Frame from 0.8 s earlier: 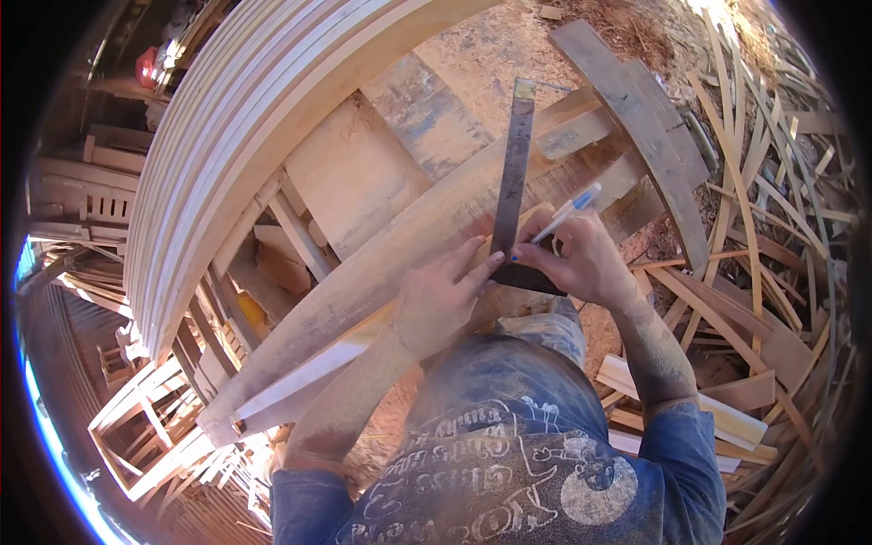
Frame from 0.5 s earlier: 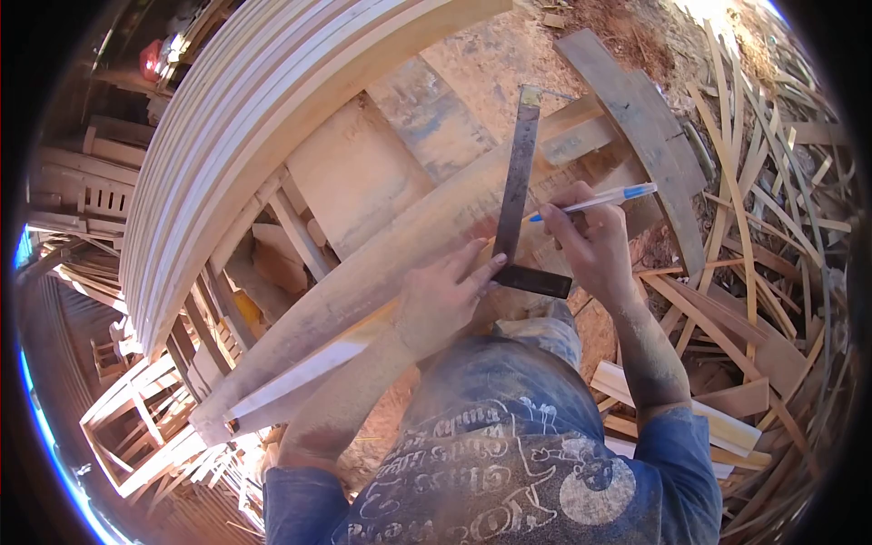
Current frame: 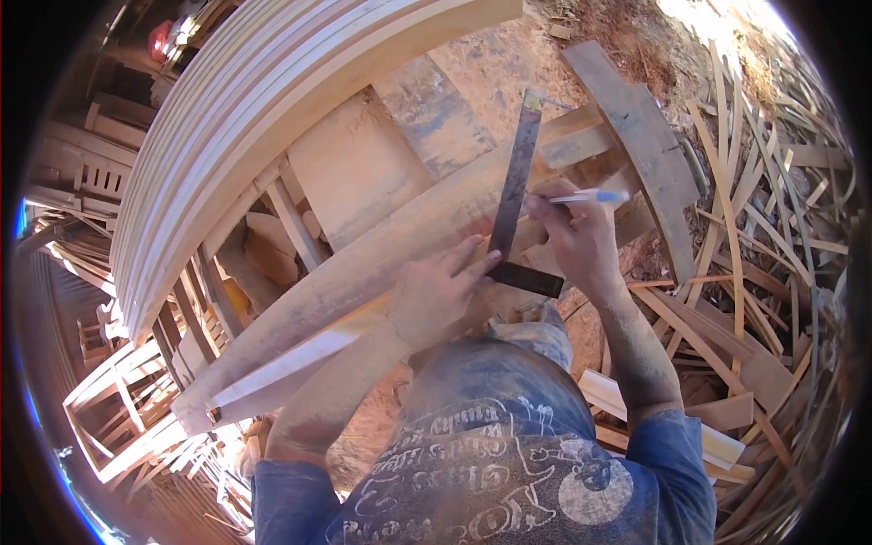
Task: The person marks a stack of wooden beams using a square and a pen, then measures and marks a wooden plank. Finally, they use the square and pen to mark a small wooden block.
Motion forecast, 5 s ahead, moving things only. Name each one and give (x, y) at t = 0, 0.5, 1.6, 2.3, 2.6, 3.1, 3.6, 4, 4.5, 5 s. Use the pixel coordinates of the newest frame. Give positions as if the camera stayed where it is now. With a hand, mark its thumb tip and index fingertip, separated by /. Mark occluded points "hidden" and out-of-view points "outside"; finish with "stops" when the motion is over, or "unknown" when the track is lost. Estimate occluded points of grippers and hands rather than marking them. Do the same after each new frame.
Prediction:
metal try square with black handle: (510, 211) (446, 250) (197, 414) (199, 416) (201, 416) (201, 418) (192, 423) (191, 418) (195, 412) (196, 411)
blue and clear ballpoint pen: (578, 199) (521, 354) (189, 408) (189, 395) (189, 395) (191, 395) (191, 394) (189, 384) (177, 383) (187, 398)
left hand: (471, 288)/(497, 254) (448, 352)/(421, 314) (223, 408)/(226, 399) (218, 410)/(221, 405) (218, 409)/(221, 403) (218, 410)/(221, 403) (216, 411)/(218, 407) (227, 419)/(224, 418) (218, 411)/(222, 404) (218, 410)/(223, 403)
right hand: (529, 211)/(531, 211) (495, 339)/(489, 328) (187, 399)/(186, 398) (200, 402)/(201, 399) (200, 403)/(201, 397) (203, 405)/(205, 400) (193, 391)/(191, 386) (199, 388)/(192, 382) (186, 388)/(189, 383) (199, 406)/(203, 400)

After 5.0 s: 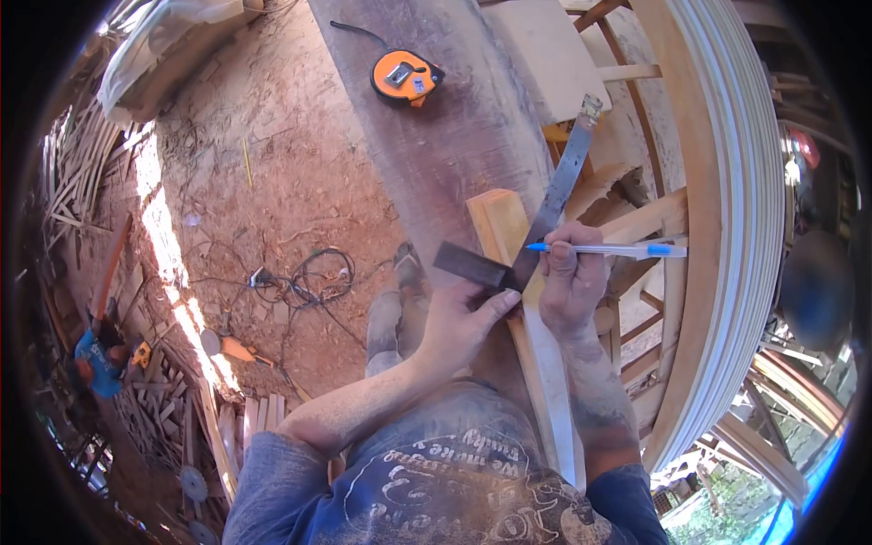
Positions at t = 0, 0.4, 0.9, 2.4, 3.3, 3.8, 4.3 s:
metal try square with black handle: (544, 225) (544, 220) (545, 213) (630, 484) (590, 432) (588, 526) hidden
blue and clear ballpoint pen: (606, 249) (589, 243) (566, 221) (564, 514) (572, 469) hidden hidden
left hand: (514, 297)/(513, 284) (514, 296)/(512, 284) (515, 294)/(514, 290) (628, 428)/(626, 423) (575, 404)/(573, 395) (593, 509)/(590, 506) outside
right hand: (552, 242)/(551, 243) (535, 243)/(536, 243) (518, 239)/(527, 242) (558, 515)/(554, 509) (583, 474)/(585, 471) (460, 491)/(453, 485) (508, 543)/(509, 540)

